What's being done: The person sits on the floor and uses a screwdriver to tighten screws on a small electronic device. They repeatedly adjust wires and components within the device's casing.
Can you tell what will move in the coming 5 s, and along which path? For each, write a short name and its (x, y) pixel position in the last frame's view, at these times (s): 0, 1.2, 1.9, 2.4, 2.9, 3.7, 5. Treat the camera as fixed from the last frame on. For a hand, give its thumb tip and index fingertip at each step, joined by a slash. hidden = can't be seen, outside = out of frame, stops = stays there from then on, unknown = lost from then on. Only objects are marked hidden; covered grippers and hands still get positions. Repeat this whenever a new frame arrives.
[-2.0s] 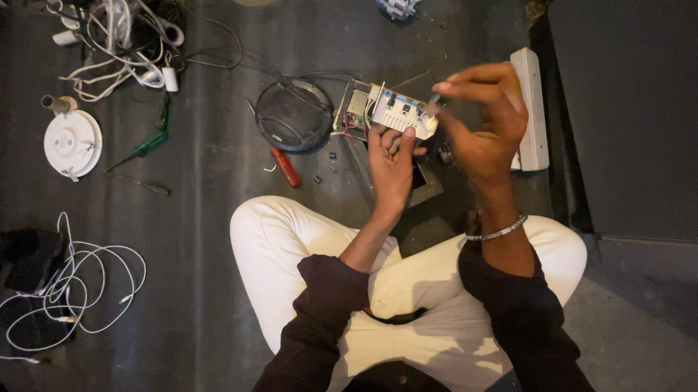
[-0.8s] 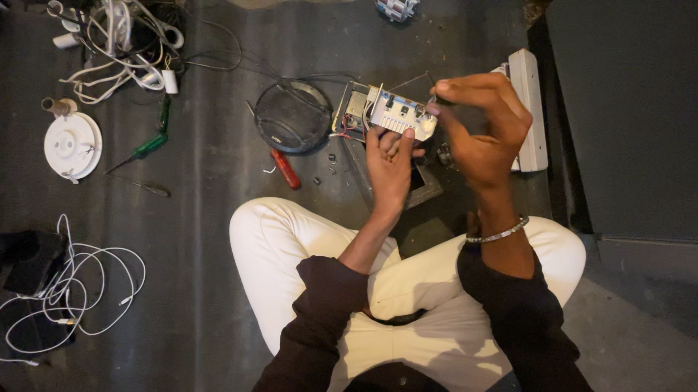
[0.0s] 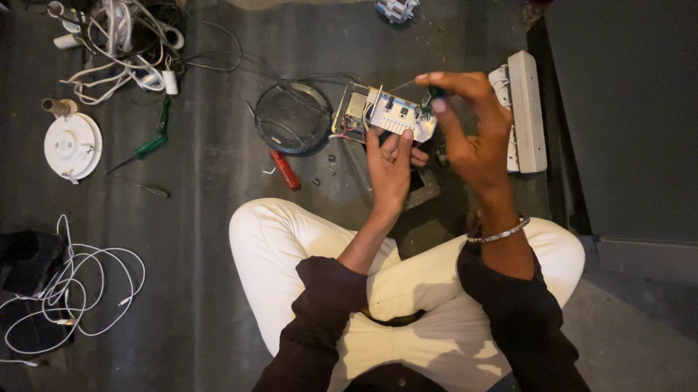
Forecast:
green-handled screwdriver: (433, 96) (439, 102) (438, 98) (438, 88) (438, 80) (437, 83) (432, 102)
left hand: (407, 132)/(395, 124) (409, 132)/(395, 121) (408, 131)/(393, 119) (398, 134)/(408, 127) (411, 139)/(412, 133) (416, 144)/(418, 137) (420, 143)/(424, 138)
right hand: (435, 102)/(438, 79) (428, 107)/(448, 85) (444, 94)/(452, 86) (433, 96)/(449, 68) (427, 100)/(462, 46) (423, 104)/(457, 50) (429, 110)/(440, 87)

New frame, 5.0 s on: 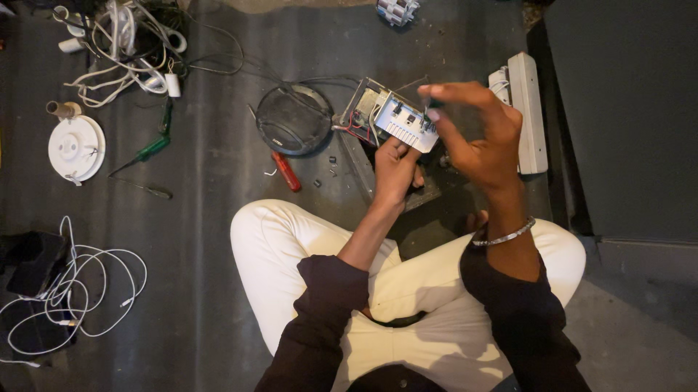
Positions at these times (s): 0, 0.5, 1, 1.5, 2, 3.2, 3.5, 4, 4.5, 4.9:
green-handled screwdriver: (432, 103) (433, 103) (435, 102) (436, 101) (437, 103) (444, 99) (449, 100) (443, 98) stops
right hand: (429, 112)/(440, 88) (427, 112)/(442, 97) (434, 110)/(446, 90) (429, 105)/(442, 85) (431, 107)/(442, 93) (436, 105)/(453, 88) (430, 105)/(461, 90) (434, 105)/(452, 88) (431, 100)/(455, 87) (428, 103)/(450, 90)

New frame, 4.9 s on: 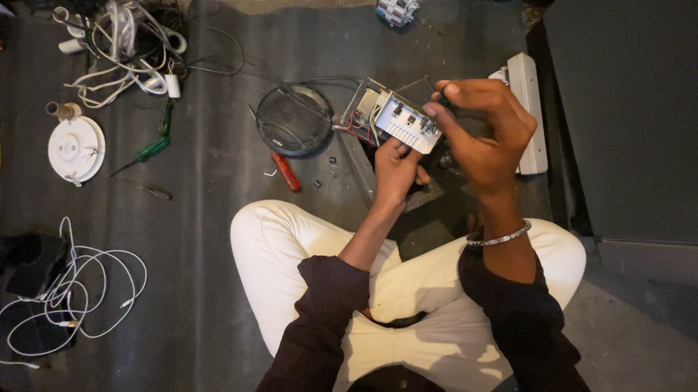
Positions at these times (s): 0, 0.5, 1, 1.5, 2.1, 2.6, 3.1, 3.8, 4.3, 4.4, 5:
right hand: (428, 105)/(449, 93) (429, 114)/(446, 95) (425, 109)/(443, 97) (444, 105)/(442, 85) (439, 104)/(438, 84) (438, 103)/(440, 83) (432, 105)/(448, 89) (437, 106)/(445, 90) (428, 108)/(440, 93) (431, 108)/(442, 94) (424, 119)/(440, 100)

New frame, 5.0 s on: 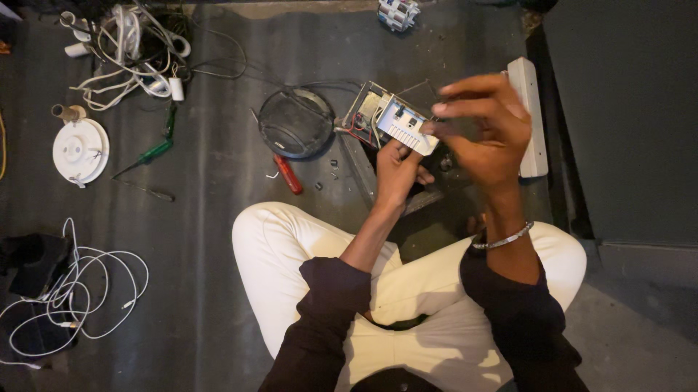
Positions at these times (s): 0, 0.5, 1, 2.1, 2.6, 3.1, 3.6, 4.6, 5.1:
left hand: (422, 146)/(427, 139) (421, 145)/(425, 140) (421, 145)/(424, 139) (420, 144)/(423, 139) (420, 145)/(422, 141) (419, 145)/(423, 140) (419, 143)/(424, 141) (413, 142)/(416, 136) (395, 141)/(401, 139)
right hand: (424, 122)/(440, 104) (425, 117)/(441, 90) (435, 110)/(436, 86) (433, 113)/(443, 87) (437, 109)/(438, 87) (435, 106)/(449, 85) (423, 119)/(441, 94) (433, 110)/(446, 99) (432, 108)/(441, 73)

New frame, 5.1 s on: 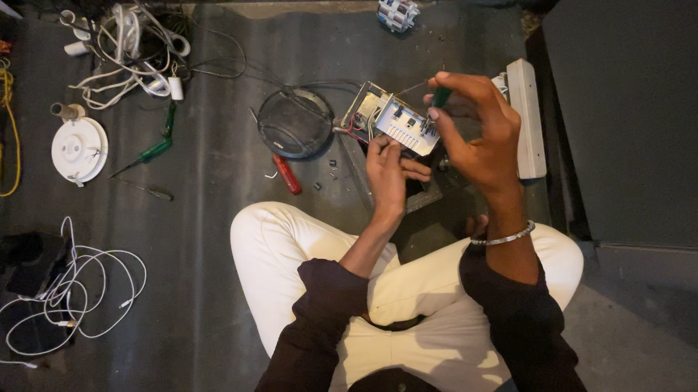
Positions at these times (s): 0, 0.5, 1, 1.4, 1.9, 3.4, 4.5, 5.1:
green-handled screwdriver: (438, 100) (487, 87) (442, 130) (425, 128) (420, 132) (431, 137) (434, 142) (439, 147)
left hand: (395, 141)/(400, 139) (393, 141)/(399, 139) (388, 143)/(396, 141) (390, 142)/(393, 139) (382, 145)/(389, 140) (388, 137)/(392, 133) stops
right hand: (432, 109)/(441, 74) (470, 93)/(524, 47) (415, 139)/(433, 125) (413, 144)/(432, 125) (422, 150)/(427, 125) (404, 130)/(409, 121) (404, 129)/(407, 117) (402, 133)/(410, 123)

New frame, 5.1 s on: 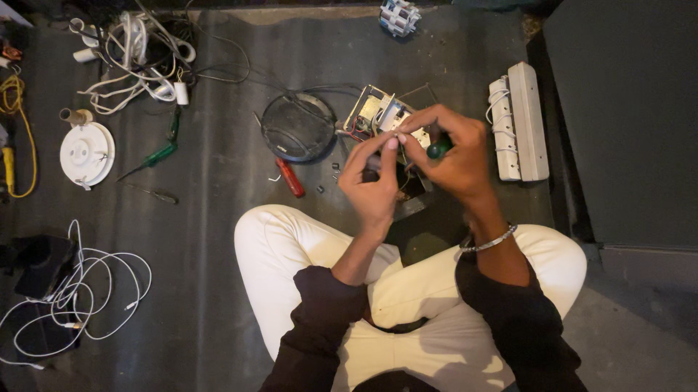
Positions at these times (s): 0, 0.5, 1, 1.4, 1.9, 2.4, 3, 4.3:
green-handled screwdriver: (440, 149) (444, 146) (442, 145) (441, 148) (437, 151) (427, 155) (430, 157) (421, 160)

